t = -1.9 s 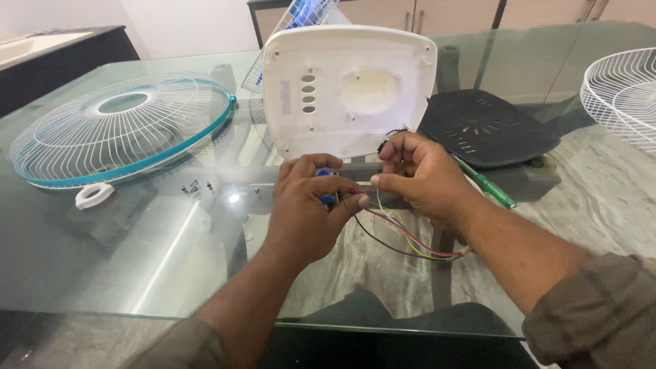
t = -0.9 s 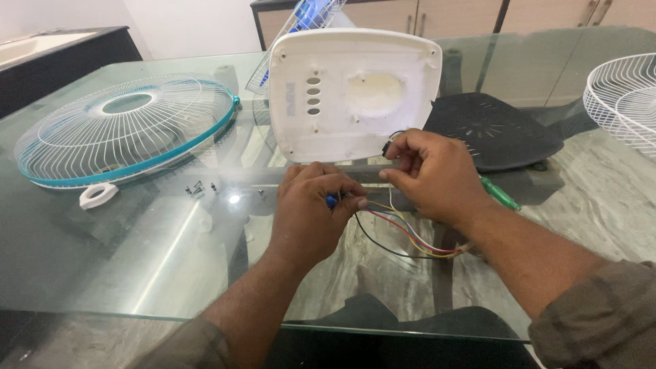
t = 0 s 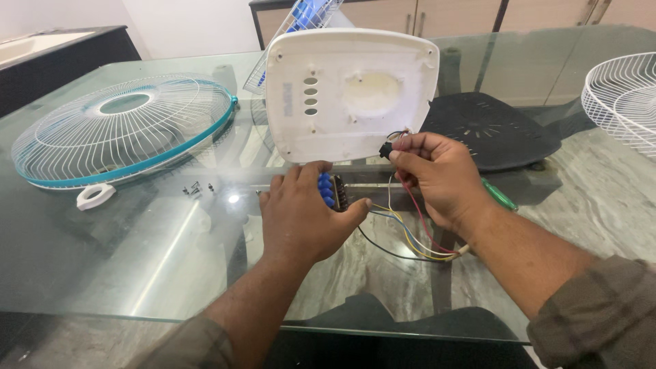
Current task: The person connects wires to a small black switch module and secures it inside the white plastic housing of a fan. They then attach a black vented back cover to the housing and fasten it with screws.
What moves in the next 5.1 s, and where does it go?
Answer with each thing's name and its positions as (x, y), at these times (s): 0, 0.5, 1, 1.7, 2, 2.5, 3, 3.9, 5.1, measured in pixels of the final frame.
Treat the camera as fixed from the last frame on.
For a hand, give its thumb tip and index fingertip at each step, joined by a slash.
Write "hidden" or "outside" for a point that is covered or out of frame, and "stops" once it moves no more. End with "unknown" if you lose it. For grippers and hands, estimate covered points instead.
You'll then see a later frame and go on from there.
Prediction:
black switch module with blue buttons: (333, 192) (336, 191) (342, 179) (338, 184) (339, 193) (342, 180) (336, 190) (348, 183) (343, 195)
left hand: (364, 208)/(324, 170) (359, 212)/(324, 170) (360, 201)/(334, 149) (359, 203)/(326, 159) (364, 196)/(360, 179) (354, 190)/(348, 193) (358, 186)/(346, 178) (348, 178)/(344, 199) (336, 170)/(334, 194)
right hand: (392, 154)/(394, 151) (386, 164)/(382, 161) (373, 190)/(364, 180) (372, 189)/(369, 186) (373, 190)/(368, 189) (370, 198)/(369, 196) (372, 190)/(371, 193) (370, 201)/(368, 199) (374, 192)/(375, 192)

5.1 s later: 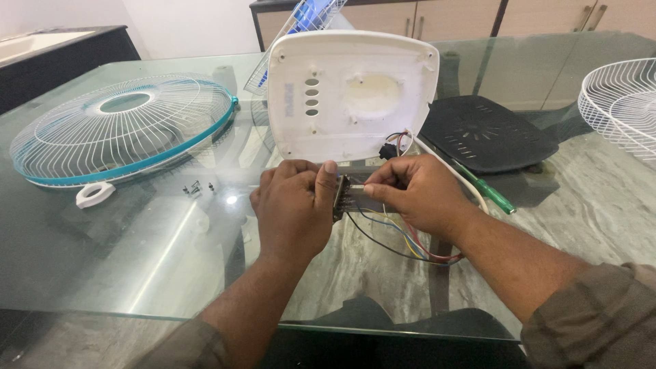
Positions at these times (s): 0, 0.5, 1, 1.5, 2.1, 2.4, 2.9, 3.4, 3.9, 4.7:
black switch module with blue buttons: (339, 196) (337, 185) (337, 178) (338, 179) stops
left hand: (332, 171)/(330, 195) (328, 177)/(320, 187) (329, 173)/(322, 176) (330, 174)/(322, 177) (326, 173)/(325, 177) (326, 172)/(326, 180) (327, 171)/(327, 175) (327, 174)/(326, 178) (332, 173)/(323, 172) (334, 173)/(327, 176)
right hand: (369, 193)/(370, 193) (368, 190)/(365, 184) (366, 199)/(364, 196) (363, 199)/(361, 196) (363, 198)/(360, 193) (361, 201)/(356, 194) (361, 200)/(356, 195) (362, 199)/(358, 194) stops

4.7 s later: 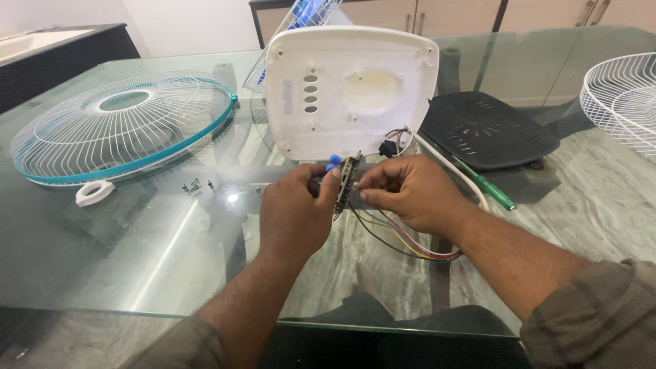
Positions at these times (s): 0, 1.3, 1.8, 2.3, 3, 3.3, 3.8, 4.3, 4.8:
black switch module with blue buttons: (343, 181) (346, 192) (346, 192) (347, 195) (351, 191) (347, 193) (348, 193) (354, 197) (353, 191)
left hand: (335, 173)/(328, 176) (359, 201)/(348, 194) (359, 199)/(350, 186) (363, 203)/(359, 186) (361, 204)/(350, 191) (360, 204)/(350, 193) (360, 206)/(354, 191) (368, 217)/(366, 189) (357, 213)/(350, 176)
right hand: (365, 196)/(362, 191) (366, 198)/(370, 201) (365, 198)/(368, 200) (363, 200)/(369, 203) (370, 198)/(365, 178) (366, 194)/(364, 188) (364, 193)/(364, 192) (376, 193)/(377, 192) (369, 196)/(375, 189)

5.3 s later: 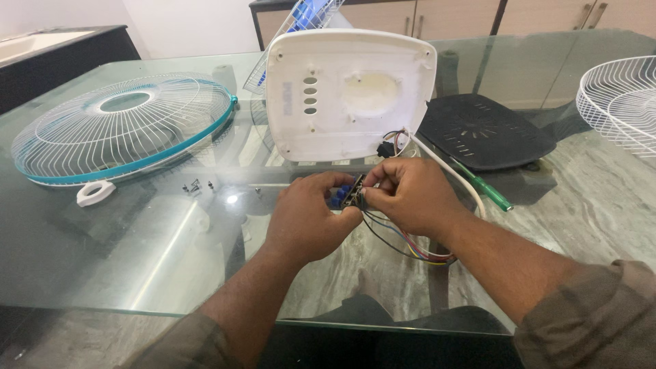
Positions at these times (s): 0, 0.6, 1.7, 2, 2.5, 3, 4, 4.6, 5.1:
black switch module with blue buttons: (350, 192) (351, 195) (332, 192) (332, 192) (335, 190) (335, 185) (338, 191) (346, 184) (339, 192)
bundle of coloured wires: (409, 243) (410, 246) (400, 232) (400, 233) (404, 236) (404, 236) (405, 241) (412, 245) (408, 241)
left hand: (355, 214)/(348, 186) (361, 220)/(344, 187) (340, 212)/(332, 185) (339, 214)/(331, 185) (344, 209)/(330, 173) (333, 192)/(319, 191) (360, 197)/(351, 191) (342, 186)/(341, 192) (358, 196)/(350, 176)
right hand: (370, 196)/(372, 192) (367, 197)/(373, 195) (406, 158)/(408, 157) (383, 194)/(388, 176) (375, 193)/(374, 182) (366, 195)/(364, 190) (365, 197)/(371, 188) (360, 205)/(361, 199) (363, 199)/(366, 199)

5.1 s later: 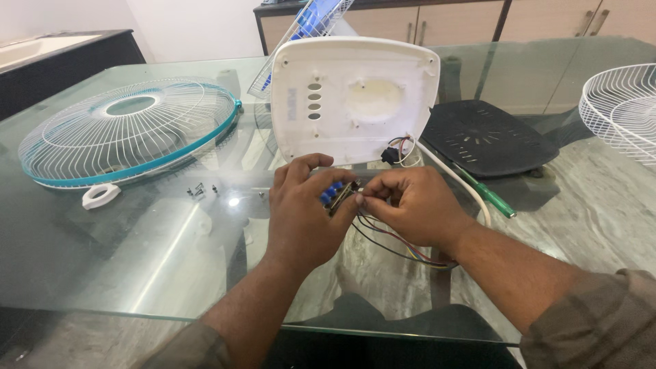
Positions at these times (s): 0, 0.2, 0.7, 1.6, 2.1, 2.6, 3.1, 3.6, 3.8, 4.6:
black switch module with blue buttons: (338, 196) (336, 195) (336, 194) (335, 193) (339, 190) (339, 188) (340, 184) (341, 185) stops
left hand: (358, 200)/(349, 180) (351, 198)/(340, 179) (350, 198)/(346, 190) (352, 200)/(349, 194) (345, 196)/(320, 160) (339, 192)/(327, 193) stops
right hand: (362, 203)/(365, 204) (362, 204)/(365, 202) (360, 204)/(363, 202) (361, 205)/(363, 203) (373, 193)/(376, 191) (371, 208)/(372, 205) (367, 204)/(371, 201) stops

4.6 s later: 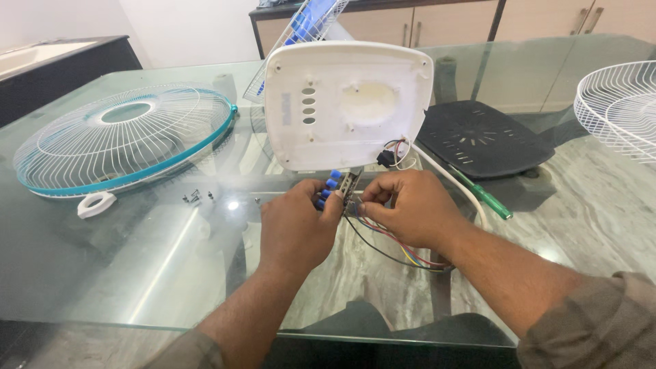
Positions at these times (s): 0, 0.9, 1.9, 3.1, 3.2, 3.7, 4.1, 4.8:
black switch module with blue buttons: (342, 189) (343, 191) (341, 202) (340, 202) (340, 202) (345, 204) stops
left hand: (339, 196)/(327, 196) (341, 197)/(330, 191) (350, 208)/(351, 196) (349, 209)/(345, 197) (350, 208)/(349, 195) (356, 215)/(356, 200) (349, 218)/(358, 200) (350, 213)/(353, 196)
right hand: (363, 212)/(367, 206) (364, 209)/(365, 203) (360, 209)/(361, 204) (365, 209)/(368, 201) (364, 207)/(366, 202) (365, 192)/(362, 208) (365, 203)/(364, 208) (368, 206)/(366, 197)

